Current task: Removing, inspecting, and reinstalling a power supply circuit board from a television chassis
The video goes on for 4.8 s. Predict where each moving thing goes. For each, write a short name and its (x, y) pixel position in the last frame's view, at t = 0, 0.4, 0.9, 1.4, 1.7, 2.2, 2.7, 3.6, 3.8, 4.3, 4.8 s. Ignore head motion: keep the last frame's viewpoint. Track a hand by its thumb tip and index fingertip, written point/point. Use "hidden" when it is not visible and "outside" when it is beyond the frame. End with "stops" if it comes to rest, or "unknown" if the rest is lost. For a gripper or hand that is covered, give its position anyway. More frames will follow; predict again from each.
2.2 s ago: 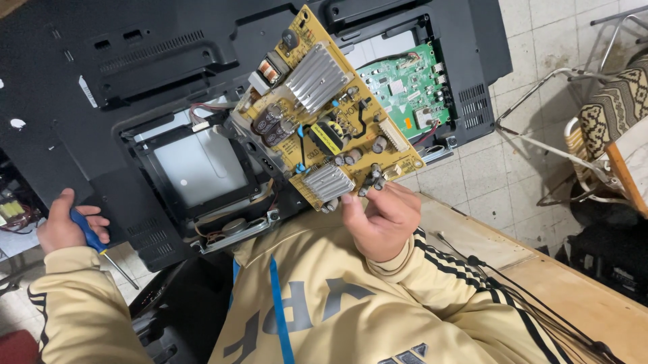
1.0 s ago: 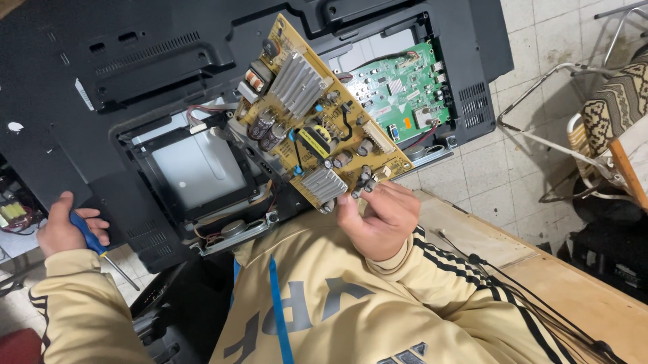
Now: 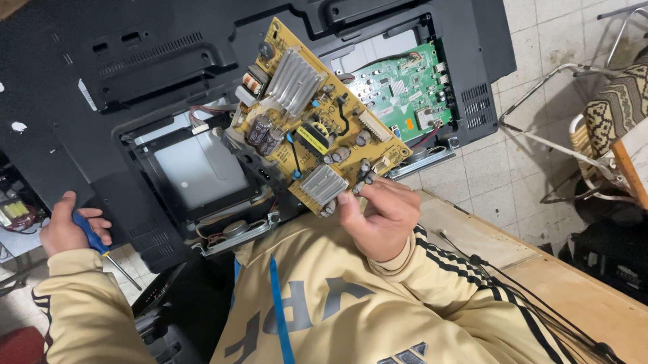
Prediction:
yellow power supply circuit board: (311, 123) (309, 124) (294, 143) (290, 149) (286, 162) (291, 164) (254, 196) (171, 213) (170, 223) (193, 200) (188, 214)
blue and yellow screwdriver: (98, 244) (98, 243) (98, 243) (98, 244) (99, 243) (103, 240) (107, 237) (119, 250) (116, 245) (60, 209) (57, 173)
left hand: (71, 193)/(101, 214) (71, 194)/(100, 213) (72, 193)/(100, 213) (71, 192)/(100, 213) (71, 192)/(100, 212) (75, 191)/(104, 212) (65, 193)/(102, 208) (139, 237)/(127, 225) (133, 236)/(121, 224) (71, 206)/(27, 184) (73, 173)/(9, 160)
right hand: (343, 188)/(360, 209) (343, 188)/(358, 205) (341, 190)/(340, 204) (338, 190)/(344, 208) (345, 184)/(336, 190) (352, 178)/(342, 189) (302, 192)/(293, 204) (208, 208)/(205, 222) (212, 221)/(208, 231) (241, 194)/(258, 210) (234, 210)/(234, 223)

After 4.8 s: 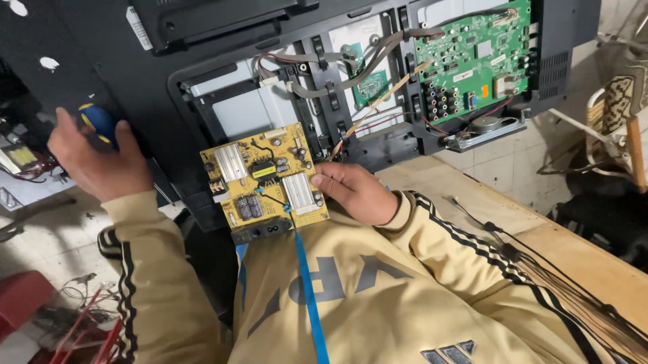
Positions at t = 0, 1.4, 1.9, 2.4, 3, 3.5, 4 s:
yellow power supply circuit board: (264, 181) (269, 163) (266, 149) (268, 155) (269, 186) (276, 193) (275, 198)
blue and yellow screwdriver: (102, 125) (118, 152) stops
gray ribbon cable with white connector: (359, 78) (364, 71) stops
left hand: (124, 128)/(59, 110) (281, 216)/(258, 133) (282, 200)/(262, 125) (286, 205)/(269, 131) (297, 232)/(271, 167) (304, 240)/(276, 178) (305, 244)/(273, 183)
right hand: (314, 179)/(309, 191) (327, 103)/(328, 76) (311, 114)/(310, 91) (308, 106)/(311, 98) (309, 106)/(314, 97) (309, 105)/(312, 97) (306, 109)/(312, 103)

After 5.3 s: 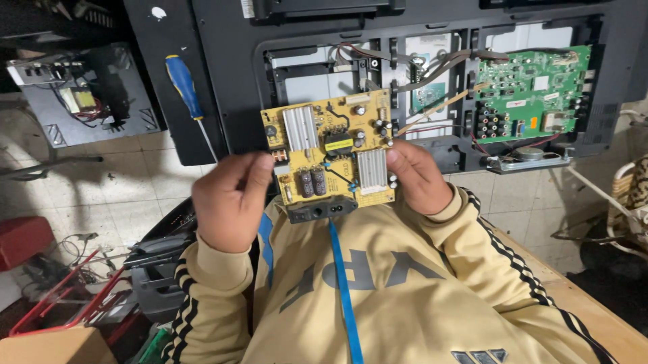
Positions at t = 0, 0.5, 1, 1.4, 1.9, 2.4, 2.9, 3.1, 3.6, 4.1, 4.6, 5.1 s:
yellow power supply circuit board: (330, 153) (337, 156) (337, 157) (336, 157) (338, 157) (337, 154) (332, 154) (331, 153) (336, 157) (344, 170) (348, 179) (355, 182)
left hand: (268, 160)/(270, 167) (268, 167)/(276, 176) (266, 166)/(274, 181) (266, 165)/(274, 178) (268, 166)/(274, 181) (266, 163)/(271, 178) (261, 159)/(267, 176) (259, 159)/(267, 176) (257, 158)/(267, 173) (265, 170)/(275, 184) (269, 179)/(279, 193) (280, 186)/(284, 194)
right hand: (391, 150)/(385, 173) (400, 148)/(393, 170) (404, 145)/(396, 167) (404, 146)/(396, 168) (407, 148)/(397, 167) (406, 149)/(396, 167) (405, 151)/(397, 173) (405, 153)/(399, 175) (410, 160)/(403, 184) (418, 168)/(410, 193) (420, 174)/(414, 199) (423, 183)/(419, 201)

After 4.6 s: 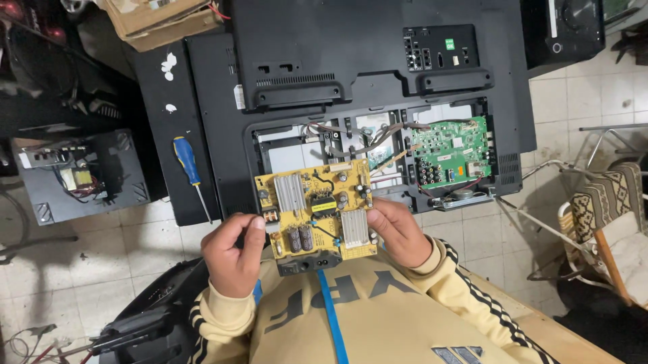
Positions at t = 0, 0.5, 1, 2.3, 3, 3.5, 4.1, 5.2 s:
yellow power supply circuit board: (317, 215) (322, 216) (322, 209) (301, 204) (265, 200) (292, 190) (296, 168) (301, 166)
gray ribbon cable with white connector: (377, 143) (377, 143) (377, 143) (377, 143) (378, 140) (382, 135) (387, 130) (387, 130)
left hand: (255, 217)/(263, 228) (264, 222)/(267, 230) (262, 216)/(261, 230) (274, 204)/(269, 169) (241, 195)/(234, 170) (287, 182)/(274, 156) (285, 165)/(277, 142) (284, 166)/(279, 145)
right hand: (372, 209)/(371, 230) (372, 213)/(374, 230) (372, 207)/(374, 228) (339, 201)/(346, 219) (320, 161)/(318, 133) (313, 145)/(310, 126) (324, 115)/(323, 115) (324, 117)/(324, 114)

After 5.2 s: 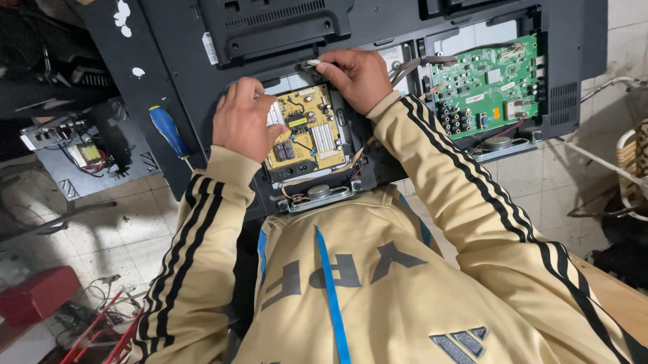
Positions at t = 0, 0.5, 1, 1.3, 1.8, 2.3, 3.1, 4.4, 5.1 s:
left hand: (281, 130)/(270, 106) (285, 131)/(270, 108) (244, 138)/(237, 147) (280, 172)/(265, 176) (282, 168)/(260, 176) (258, 154)/(251, 162) (308, 84)/(306, 82) (303, 85)/(307, 81) (297, 83)/(305, 89)
right hand: (319, 65)/(319, 61) (313, 74)/(315, 69) (316, 73)/(316, 65) (317, 72)/(318, 66) (314, 79)/(314, 73) (310, 87)/(309, 70) (336, 102)/(336, 89) stops

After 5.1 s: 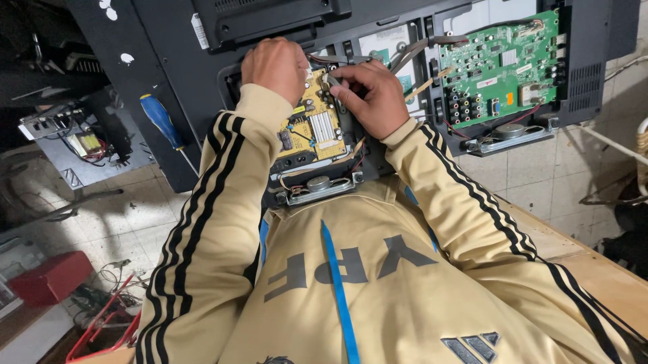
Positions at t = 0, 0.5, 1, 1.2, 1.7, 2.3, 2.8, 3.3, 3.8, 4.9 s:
gray ribbon cable with white connector: (400, 62) (401, 63) (401, 61) (401, 62) (401, 61) (398, 62) (405, 56) (421, 47) (422, 46) hidden
left hand: (294, 69)/(303, 75) (292, 65)/(298, 69) (293, 75)/(304, 74) (295, 74)/(305, 74) (292, 79)/(307, 76) (297, 69)/(302, 74) (209, 150)/(209, 145) (200, 164)/(200, 161) (174, 168)/(175, 164) (172, 168)/(174, 167)
right hand: (331, 89)/(332, 75) (332, 89)/(333, 75) (332, 88)/(332, 75) (331, 87)/(332, 75) (331, 87)/(332, 75) (330, 88)/(328, 78) (333, 78)/(339, 85) (336, 81)/(348, 83) (339, 79)/(353, 82) (351, 73)/(358, 79)

